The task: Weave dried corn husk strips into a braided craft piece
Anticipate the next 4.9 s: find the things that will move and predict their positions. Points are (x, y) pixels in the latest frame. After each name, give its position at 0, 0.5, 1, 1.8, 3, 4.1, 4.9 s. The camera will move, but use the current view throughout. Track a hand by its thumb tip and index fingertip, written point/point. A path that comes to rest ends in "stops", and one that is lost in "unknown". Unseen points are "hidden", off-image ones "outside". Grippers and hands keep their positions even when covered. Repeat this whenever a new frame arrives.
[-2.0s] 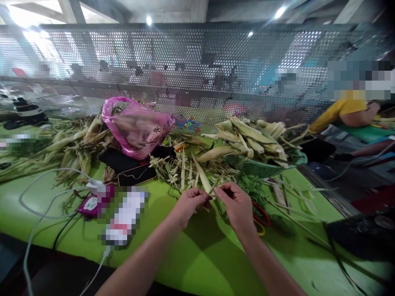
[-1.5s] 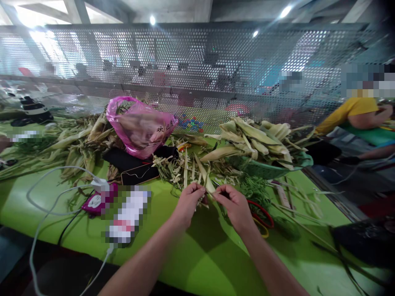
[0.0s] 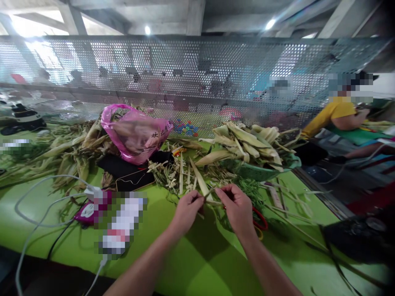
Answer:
left hand: (204, 199)/(202, 205) (201, 192)/(200, 199) (202, 193)/(200, 196) (201, 192)/(200, 197) (199, 189)/(197, 196) (205, 195)/(199, 201) (201, 191)/(200, 197)
right hand: (217, 189)/(221, 194) (215, 191)/(218, 195) (215, 194)/(217, 197) (219, 191)/(221, 192) (217, 188)/(210, 190) (207, 195)/(209, 197) (211, 192)/(210, 194)

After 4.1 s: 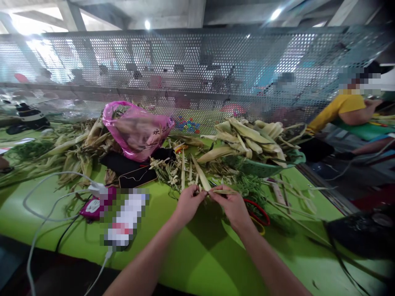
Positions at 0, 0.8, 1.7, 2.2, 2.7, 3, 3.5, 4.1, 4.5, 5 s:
left hand: (207, 191)/(201, 197) (203, 187)/(202, 193) (201, 190)/(198, 193) (205, 189)/(202, 192) (203, 196)/(206, 196) (204, 200)/(208, 201) (213, 199)/(210, 197) (208, 194)/(203, 193) (211, 194)/(204, 193) (214, 200)/(207, 200)

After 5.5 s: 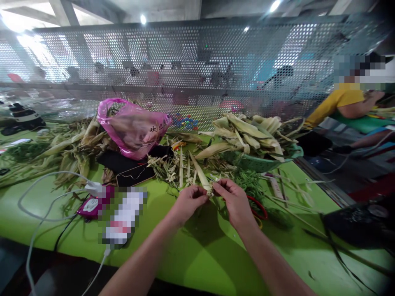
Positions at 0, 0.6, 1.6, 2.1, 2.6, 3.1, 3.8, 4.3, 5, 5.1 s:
braided corn husk strips: (209, 192) (204, 188) (195, 189) (197, 189) (196, 189) (198, 191) (197, 189) (198, 192) (208, 192) (207, 191)
left hand: (211, 197)/(206, 197) (203, 185)/(199, 185) (192, 178)/(188, 182) (199, 186)/(197, 184) (196, 184)/(195, 183) (196, 184)/(195, 183) (198, 183)/(197, 185) (200, 184)/(198, 192) (209, 194)/(210, 197) (208, 193)/(209, 195)
right hand: (214, 182)/(216, 186) (209, 186)/(208, 184) (200, 197)/(201, 197) (201, 197)/(202, 195) (204, 199)/(201, 194) (204, 195)/(206, 199) (203, 196)/(203, 197) (205, 189)/(207, 195) (209, 187)/(210, 185) (209, 187)/(210, 186)

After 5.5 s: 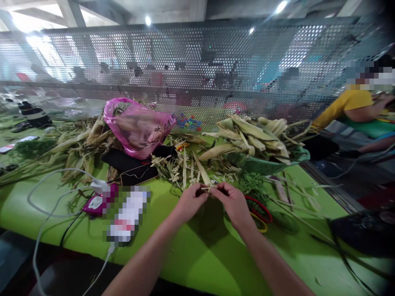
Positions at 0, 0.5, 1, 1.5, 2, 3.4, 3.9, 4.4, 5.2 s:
braided corn husk strips: (208, 189) (203, 191) (203, 191) (201, 187) (201, 189) (197, 187) (197, 188) (196, 188) (204, 194)
left hand: (210, 193)/(210, 193) (203, 183)/(199, 184) (203, 185)/(198, 191) (198, 181)/(196, 185) (197, 179)/(193, 181) (194, 181)/(190, 182) (197, 184)/(193, 184) (193, 182)/(192, 184) (201, 188)/(200, 191)
right hand: (211, 188)/(214, 192) (203, 195)/(208, 191) (206, 196)/(207, 195) (205, 196)/(208, 194) (209, 192)/(208, 193) (205, 196)/(202, 196) (205, 196)/(205, 194) (204, 197)/(204, 196) (207, 194)/(209, 195)

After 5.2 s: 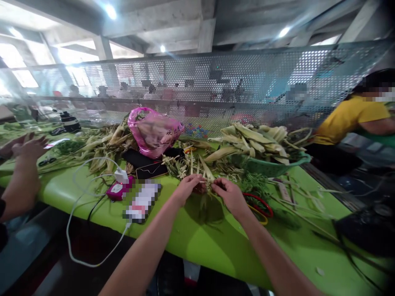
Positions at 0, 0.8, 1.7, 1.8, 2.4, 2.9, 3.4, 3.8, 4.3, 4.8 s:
braided corn husk strips: (208, 185) (213, 186) (218, 188) (218, 187) (209, 184) (209, 185) (206, 185) (206, 183) (201, 176) (204, 180)
left hand: (205, 177)/(205, 183) (216, 186)/(212, 188) (221, 195)/(216, 194) (221, 193)/(217, 192) (210, 180)/(206, 180) (210, 180)/(208, 184) (204, 175)/(201, 178) (202, 173)/(198, 175) (198, 166)/(195, 169) (185, 152)/(183, 152)
right hand: (210, 185)/(213, 187) (215, 180)/(216, 181) (222, 178)/(224, 184) (222, 179)/(223, 183) (212, 187)/(213, 187) (213, 191)/(212, 192) (209, 193)/(210, 193) (213, 185)/(212, 190) (227, 183)/(222, 179) (251, 206)/(245, 199)

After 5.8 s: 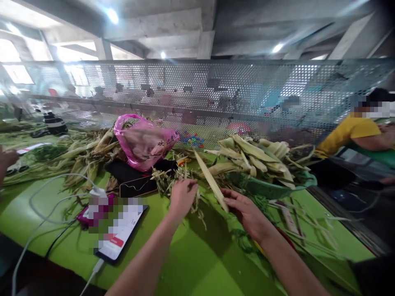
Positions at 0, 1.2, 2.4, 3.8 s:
left hand: (197, 185)/(199, 185) (210, 196)/(209, 194) (217, 194)/(213, 193) (225, 201)/(219, 196)
right hand: (224, 198)/(217, 192) (217, 205)/(219, 199) (220, 201)/(217, 199) (223, 198)/(224, 204)

